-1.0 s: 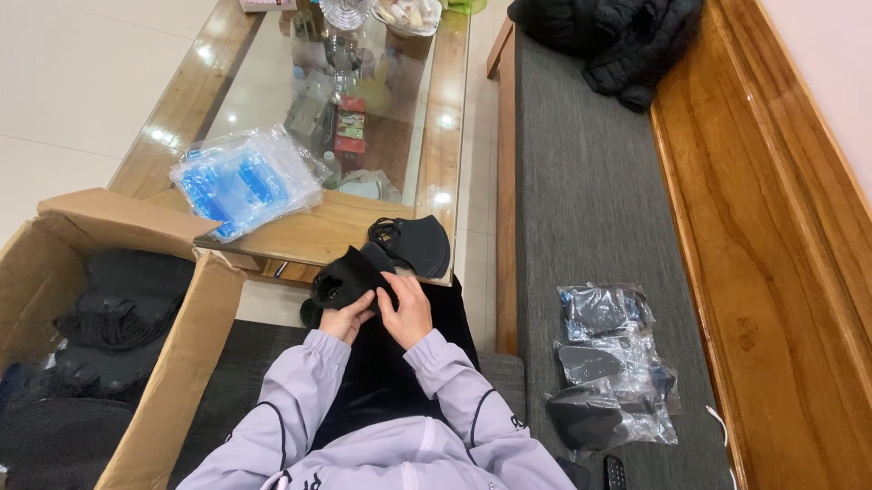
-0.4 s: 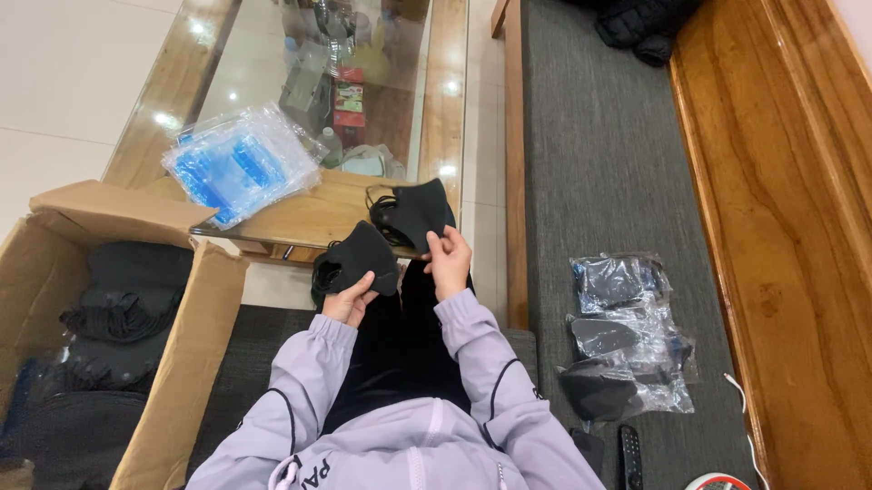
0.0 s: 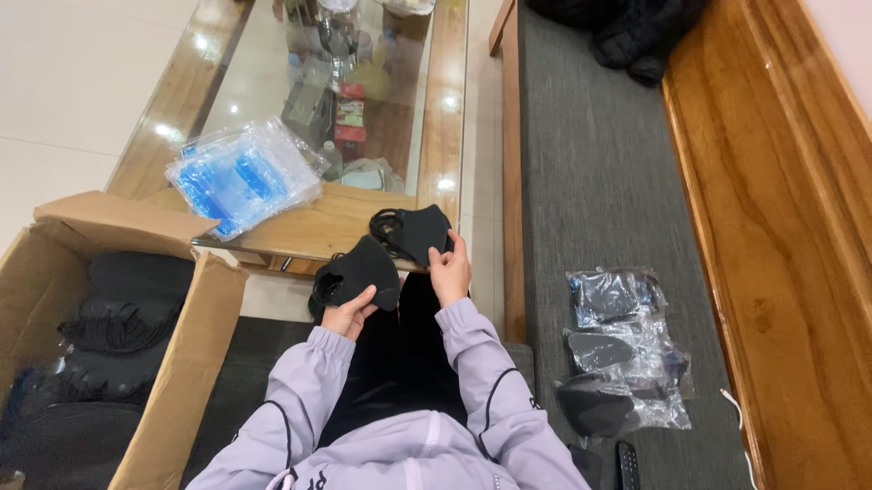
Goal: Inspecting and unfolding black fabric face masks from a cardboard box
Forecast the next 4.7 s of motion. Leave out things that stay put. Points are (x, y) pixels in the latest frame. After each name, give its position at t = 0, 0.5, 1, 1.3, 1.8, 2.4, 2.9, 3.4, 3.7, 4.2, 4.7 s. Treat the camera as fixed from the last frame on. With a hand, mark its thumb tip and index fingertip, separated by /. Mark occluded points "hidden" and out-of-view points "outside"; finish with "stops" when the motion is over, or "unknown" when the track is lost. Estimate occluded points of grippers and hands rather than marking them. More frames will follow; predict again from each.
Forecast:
black fabric face mask: hidden hidden hidden hidden hidden (365, 283) (365, 277) (357, 272) (414, 229) (416, 234) (417, 236)
left hand: (375, 288)/(364, 271) (379, 290)/(363, 273) (380, 292)/(362, 274) (379, 292)/(363, 275) (380, 293)/(364, 276) (390, 301)/(376, 281) (385, 294)/(370, 277) stops
right hand: (432, 250)/(450, 232) (430, 251)/(438, 235) (429, 252)/(437, 236) (431, 249)/(440, 233) (386, 282)/(398, 248) (389, 270)/(386, 247) (385, 275)/(389, 261) (384, 280)/(383, 272) (426, 251)/(430, 244) (432, 254)/(448, 234) (431, 253)/(440, 236)

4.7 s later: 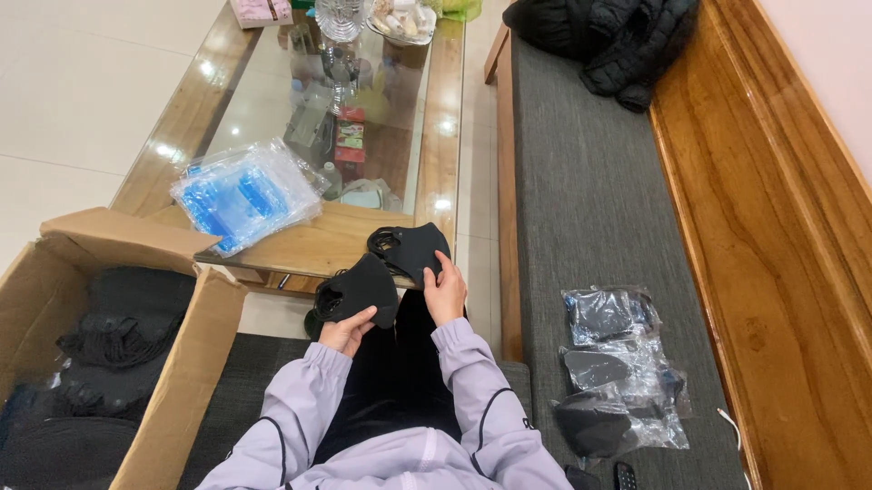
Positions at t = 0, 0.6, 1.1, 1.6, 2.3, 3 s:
black fabric face mask: hidden hidden hidden (364, 302) (356, 292) (410, 251)
right hand: (427, 269)/(436, 252) (426, 268)/(435, 252) (379, 297)/(392, 261) (386, 279)/(389, 276) (385, 288)/(385, 280) (428, 265)/(443, 247)

